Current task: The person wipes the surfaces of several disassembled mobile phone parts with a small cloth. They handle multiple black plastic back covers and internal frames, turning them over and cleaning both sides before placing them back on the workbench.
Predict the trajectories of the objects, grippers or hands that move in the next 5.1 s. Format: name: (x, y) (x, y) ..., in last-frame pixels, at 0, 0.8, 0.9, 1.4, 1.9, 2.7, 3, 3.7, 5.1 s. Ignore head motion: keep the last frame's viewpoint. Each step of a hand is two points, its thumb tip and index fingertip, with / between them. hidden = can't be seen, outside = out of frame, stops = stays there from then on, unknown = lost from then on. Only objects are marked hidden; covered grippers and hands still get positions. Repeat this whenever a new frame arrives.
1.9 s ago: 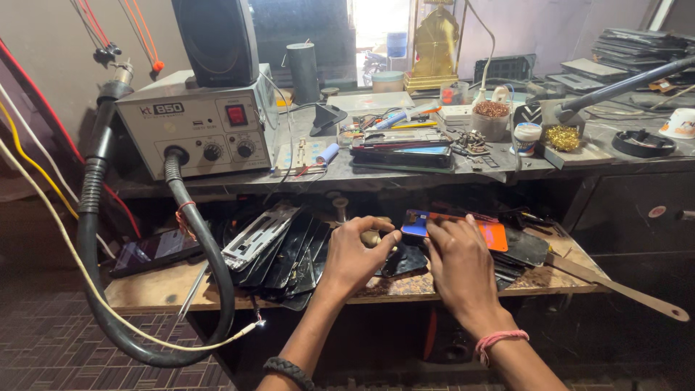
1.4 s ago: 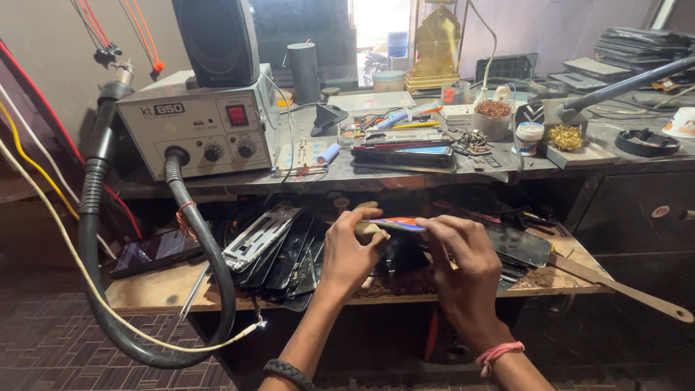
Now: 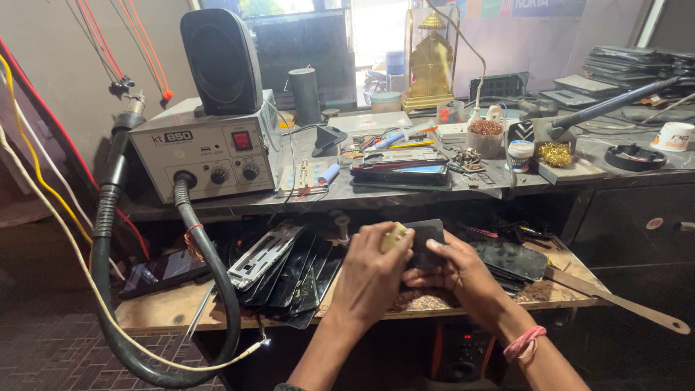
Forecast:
small yellow cloth: (394, 236) (417, 230) (417, 228) (402, 228) (420, 249) (423, 258) (424, 260) (404, 243) (361, 245)
black phone panel with orange and blue back: (418, 244) (403, 250) (404, 250) (410, 248) (395, 242) (394, 239) (391, 235) (406, 245) (409, 237)
left hand: (411, 249)/(412, 229) (404, 277)/(439, 240) (409, 278)/(437, 239) (390, 265)/(400, 219) (407, 281)/(427, 253) (394, 279)/(430, 258) (404, 279)/(438, 255) (400, 260)/(400, 230) (359, 252)/(353, 239)
right hand: (429, 241)/(410, 236) (427, 255)/(410, 258) (425, 255)/(411, 258) (427, 258)/(414, 256) (447, 229)/(416, 247) (437, 233)/(429, 262) (444, 229)/(435, 255) (427, 243)/(416, 251) (448, 244)/(441, 249)

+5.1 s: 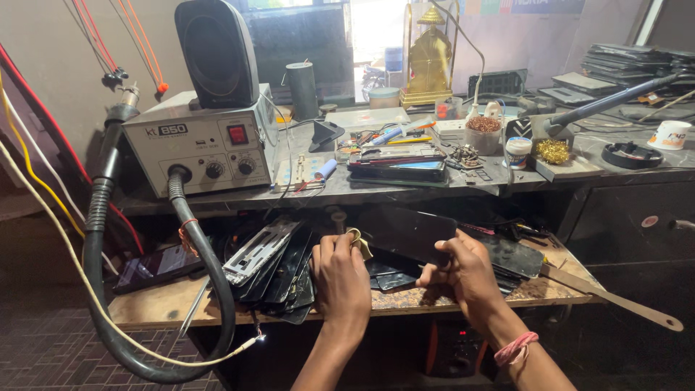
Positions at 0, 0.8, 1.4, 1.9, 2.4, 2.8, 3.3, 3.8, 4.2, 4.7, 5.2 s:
small yellow cloth: (358, 242) (370, 246) (426, 223) (356, 232) (377, 237) (367, 238) (390, 254) (387, 253) (387, 252) (383, 240) (382, 243)
black phone panel with orange and blue back: (406, 235) (402, 235) (397, 239) (412, 233) (415, 234) (398, 251) (402, 269) (390, 269) stops
dusty black phone panel with silver back: (508, 255) (508, 255) (508, 255) (508, 255) (508, 255) (508, 255) (508, 255) (483, 248) (461, 247) (441, 248) (446, 244)
left hand: (356, 249)/(350, 236) (364, 252)/(364, 242) (420, 233)/(425, 220) (353, 239)/(351, 229) (370, 239)/(367, 221) (361, 236)/(360, 230) (384, 251)/(386, 242) (380, 254)/(381, 248) (382, 256)/(381, 249) (375, 241)/(378, 234) (374, 240)/(376, 234)
right hand: (446, 242)/(438, 246) (431, 244)/(416, 240) (432, 246)/(417, 242) (443, 240)/(428, 233) (437, 242)/(448, 215) (405, 264)/(404, 232) (406, 258)/(404, 246) (443, 244)/(456, 225) (441, 263)/(464, 233) (427, 273)/(442, 224) (431, 265)/(459, 222)

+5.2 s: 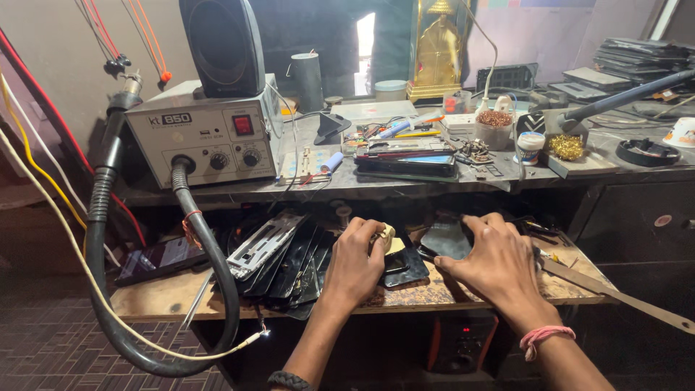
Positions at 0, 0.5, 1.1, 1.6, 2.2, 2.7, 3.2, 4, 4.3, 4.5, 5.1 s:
small yellow cloth: (390, 239) (395, 253) (371, 236) (359, 231) (403, 243) (388, 235) (370, 230) (436, 245) (434, 244) (420, 237) (435, 237)
dusty black phone panel with silver back: (456, 242) (422, 237) (417, 229) (416, 229) (420, 244) (416, 243) (415, 240) (410, 232) (413, 231) (423, 244) (415, 239)
left hand: (381, 236)/(383, 230) (399, 244)/(395, 234) (373, 221)/(382, 223) (365, 217)/(356, 213) (394, 249)/(402, 230) (382, 244)/(381, 232) (368, 235)/(365, 226) (433, 254)/(439, 242) (434, 253)/(437, 240) (417, 242)/(419, 230) (429, 261)/(444, 246)
right hand: (439, 263)/(469, 220) (413, 265)/(419, 200) (444, 234)/(439, 215) (441, 240)/(438, 231) (437, 243)/(429, 235) (438, 237)/(427, 239) (448, 233)/(429, 231) (454, 229)/(431, 236) (452, 234)/(432, 239) (439, 245)/(430, 235) (444, 246)/(428, 238)

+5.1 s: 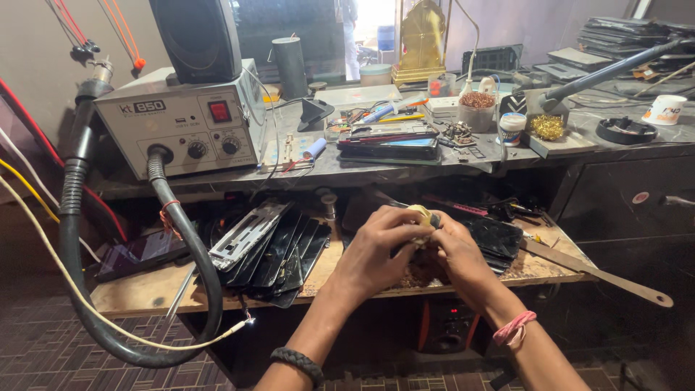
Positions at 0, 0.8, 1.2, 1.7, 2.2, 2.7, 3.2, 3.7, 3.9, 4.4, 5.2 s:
small yellow cloth: (419, 219) (392, 224) (414, 237) (364, 214) (415, 235) (386, 220) (412, 220) (382, 217) (415, 239) (369, 212) (403, 221)
dusty black phone panel with silver back: (400, 223) (408, 223) (402, 216) (402, 222) (404, 216) (407, 224) (404, 219) (408, 224) (408, 218) (406, 222) (413, 226)
left hand: (413, 244)/(428, 228) (385, 227)/(379, 223) (410, 236)/(410, 228) (363, 217)/(353, 217) (411, 235)/(408, 231) (381, 220)/(374, 214) (407, 231)/(414, 219) (377, 222)/(373, 216) (412, 244)/(411, 231) (368, 217)/(357, 215) (401, 225)/(394, 218)

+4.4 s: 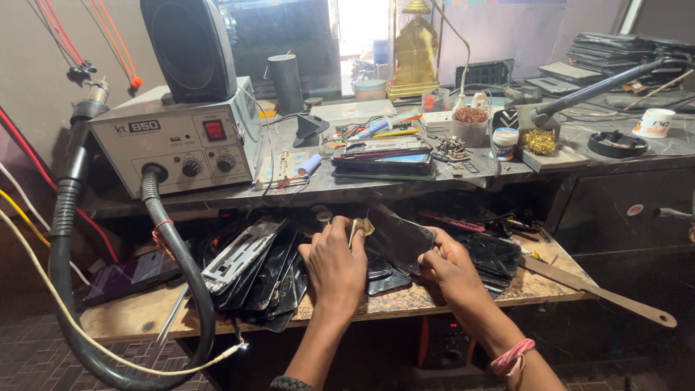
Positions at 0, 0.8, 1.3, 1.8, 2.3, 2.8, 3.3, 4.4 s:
small yellow cloth: (362, 228) (396, 237) (394, 247) (365, 229) (409, 250) (388, 221) (388, 227) (389, 243)
left hand: (361, 233)/(351, 231) (394, 241)/(387, 234) (390, 252)/(385, 246) (365, 231)/(356, 227) (406, 254)/(407, 244) (380, 231)/(383, 219) (376, 242)/(373, 241) (379, 251)/(378, 242)
right hand: (420, 257)/(408, 236) (422, 255)/(409, 237) (422, 253)/(410, 238) (421, 256)/(408, 237) (422, 246)/(407, 231) (416, 254)/(403, 235) (414, 253)/(405, 228) (420, 250)/(424, 217)

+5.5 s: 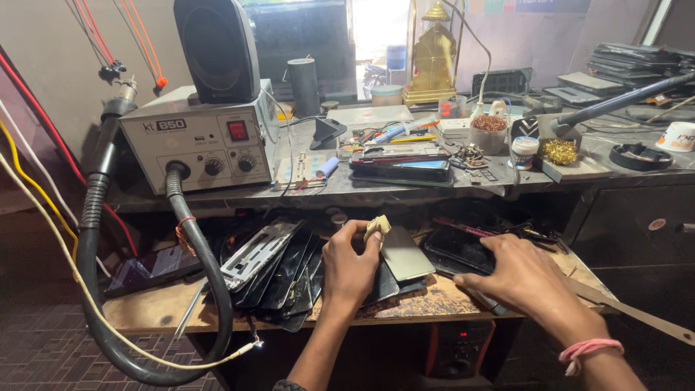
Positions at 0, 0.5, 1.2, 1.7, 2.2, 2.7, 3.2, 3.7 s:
small yellow cloth: (377, 227) (376, 228) (379, 227) (361, 220) (422, 239) (399, 218) (423, 254) (376, 234)
smudged black phone panel: (465, 250) (450, 239) (412, 253) (405, 244) (423, 256) (422, 247) stops
left hand: (377, 232)/(374, 228) (376, 233)/(374, 228) (382, 232)/(382, 219) (367, 230)/(364, 219) (414, 260)/(430, 238) (411, 248)/(393, 214) (424, 277)/(432, 261) (376, 239)/(371, 234)
right hand: (459, 283)/(488, 246) (445, 269)/(473, 221) (403, 279)/(434, 213) (438, 237)/(422, 236) (450, 233)/(420, 235) (455, 231)/(423, 228) (457, 228)/(428, 231) (461, 229)/(429, 229)

